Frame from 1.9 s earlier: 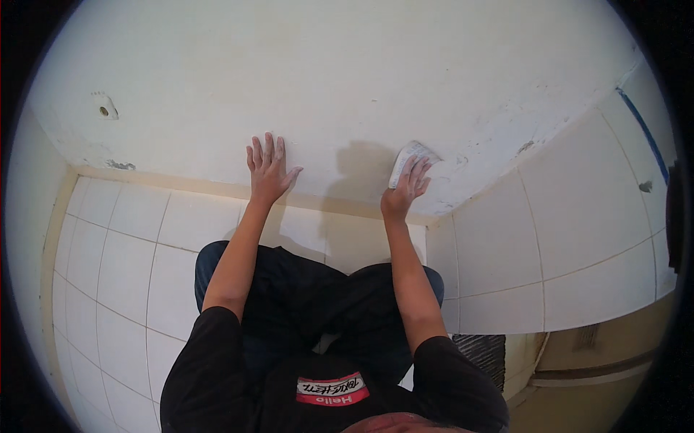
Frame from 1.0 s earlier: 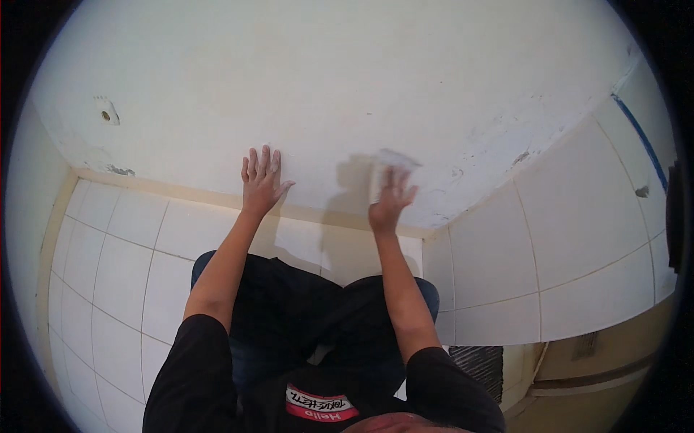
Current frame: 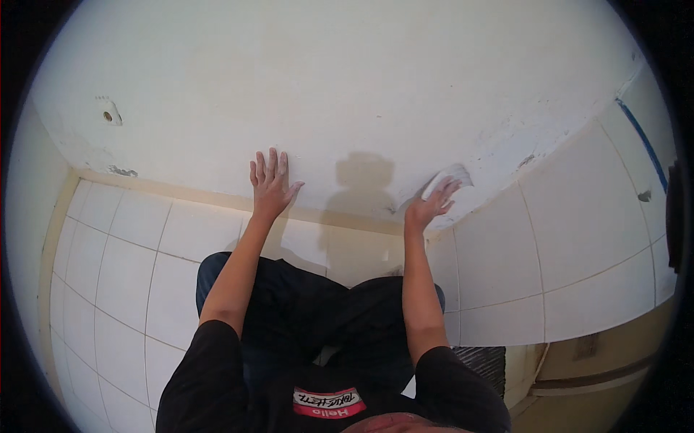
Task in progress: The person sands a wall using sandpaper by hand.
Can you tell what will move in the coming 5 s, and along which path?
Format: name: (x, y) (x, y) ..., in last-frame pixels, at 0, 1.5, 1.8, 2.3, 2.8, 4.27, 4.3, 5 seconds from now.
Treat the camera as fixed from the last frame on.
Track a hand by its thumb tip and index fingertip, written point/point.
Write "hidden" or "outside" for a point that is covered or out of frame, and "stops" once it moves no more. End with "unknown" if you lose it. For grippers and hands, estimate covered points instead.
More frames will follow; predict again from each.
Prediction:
dusty white sandpaper sheet: (446, 184) (432, 179) (418, 179) (401, 175) (399, 178) (425, 176) (431, 178) (335, 189)
right hand: (423, 193)/(450, 175) (414, 194)/(430, 168) (399, 192)/(415, 168) (387, 195)/(391, 166) (381, 198)/(389, 170) (401, 195)/(416, 169) (411, 194)/(433, 170) (345, 208)/(334, 186)

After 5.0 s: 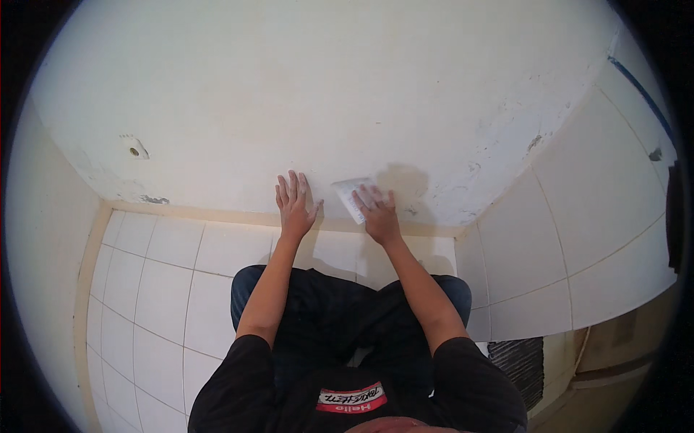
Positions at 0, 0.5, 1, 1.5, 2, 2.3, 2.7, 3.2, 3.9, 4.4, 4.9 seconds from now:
dusty white sandpaper sheet: (355, 197) (454, 178) (359, 196) (450, 176) (365, 190) (455, 173) (359, 194) (452, 174) (406, 178) (397, 181) (426, 171)
right hand: (367, 214)/(354, 194) (439, 193)/(460, 171) (372, 212)/(362, 191) (432, 193)/(454, 169) (379, 210)/(367, 188) (437, 194)/(456, 169) (372, 212)/(359, 191) (433, 193)/(446, 166) (406, 200)/(404, 171) (394, 203)/(394, 176) (420, 195)/(424, 168)

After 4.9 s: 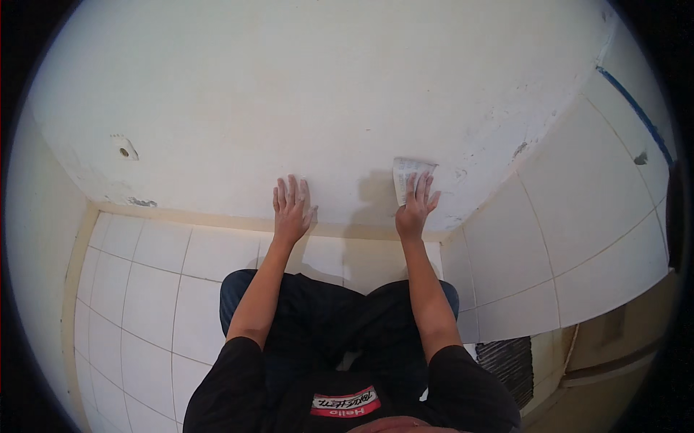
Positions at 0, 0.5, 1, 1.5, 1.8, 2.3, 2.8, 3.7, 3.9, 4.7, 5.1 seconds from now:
dusty white sandpaper sheet: (413, 178) (338, 216) (353, 230) (415, 175) (419, 181) (349, 196) (446, 195) (451, 199) (440, 211) (440, 193) (431, 220)
left hand: (314, 207)/(302, 179) (328, 218)/(334, 209) (348, 242)/(347, 239) (308, 199)/(292, 173) (300, 196)/(281, 172) unknown
right hand: (407, 202)/(412, 175) (348, 236)/(336, 218) (354, 252)/(348, 229) (404, 197)/(412, 168) (403, 191)/(421, 172) (358, 212)/(349, 187) (434, 194)/(453, 185) (438, 195)/(457, 185) (437, 206)/(453, 208) (421, 200)/(436, 179) (437, 216)/(438, 218)

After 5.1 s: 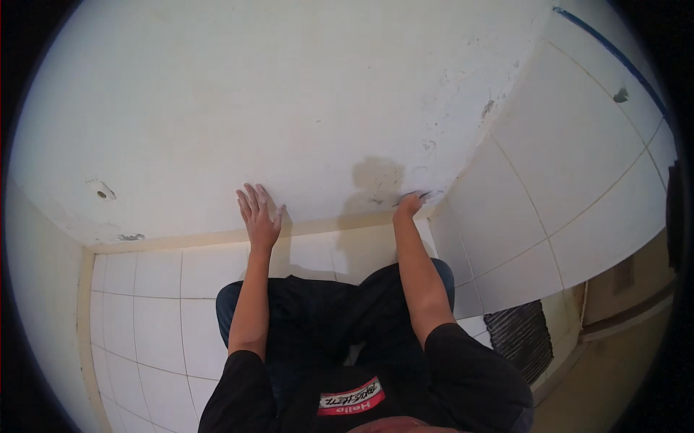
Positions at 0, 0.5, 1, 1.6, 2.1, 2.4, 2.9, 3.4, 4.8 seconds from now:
dusty white sandpaper sheet: (415, 196) (339, 189) (430, 183) (328, 196) (416, 191) (405, 175) (337, 188) (420, 183) (387, 173)
right hand: (420, 192)/(423, 193) (339, 207)/(327, 185) (421, 176)/(441, 172) (333, 213)/(315, 194) (410, 185)/(426, 187) (389, 178)/(413, 170) (341, 203)/(331, 182) (415, 178)/(434, 176) (369, 186)/(386, 167)

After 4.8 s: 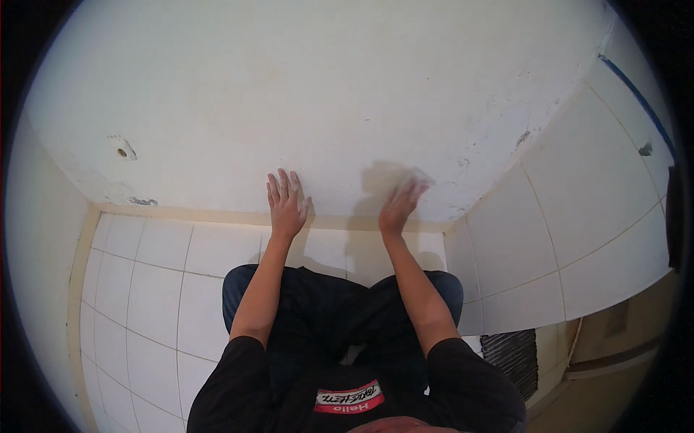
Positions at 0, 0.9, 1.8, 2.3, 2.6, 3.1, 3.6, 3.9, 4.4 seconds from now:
dusty white sandpaper sheet: (414, 183) (422, 206) (426, 181) (420, 194) (356, 193) (437, 187) (418, 186) (354, 199) (419, 209)
right hand: (395, 192)/(415, 177) (420, 201)/(435, 205) (403, 192)/(417, 172) (406, 197)/(428, 195) (362, 211)/(356, 183) (416, 191)/(438, 178) (402, 199)/(428, 185) (358, 214)/(350, 191) (408, 208)/(432, 204)

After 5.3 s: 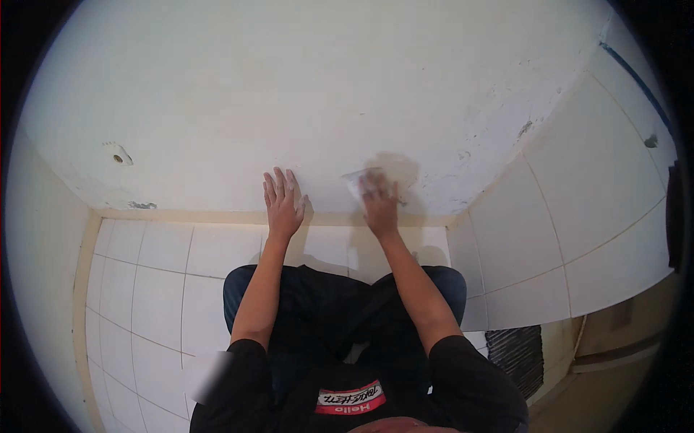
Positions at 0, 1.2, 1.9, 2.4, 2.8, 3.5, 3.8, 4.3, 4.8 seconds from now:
dusty white sandpaper sheet: (362, 186) (374, 185) (440, 188) (353, 192) (440, 192) (355, 190) (439, 173) (426, 184) (363, 187)
right hand: (366, 205)/(357, 181) (371, 207)/(370, 175) (420, 195)/(447, 189) (362, 209)/(347, 184) (427, 193)/(452, 187) (362, 209)/(355, 184) (415, 189)/(432, 166) (405, 196)/(434, 182) (370, 205)/(358, 181)

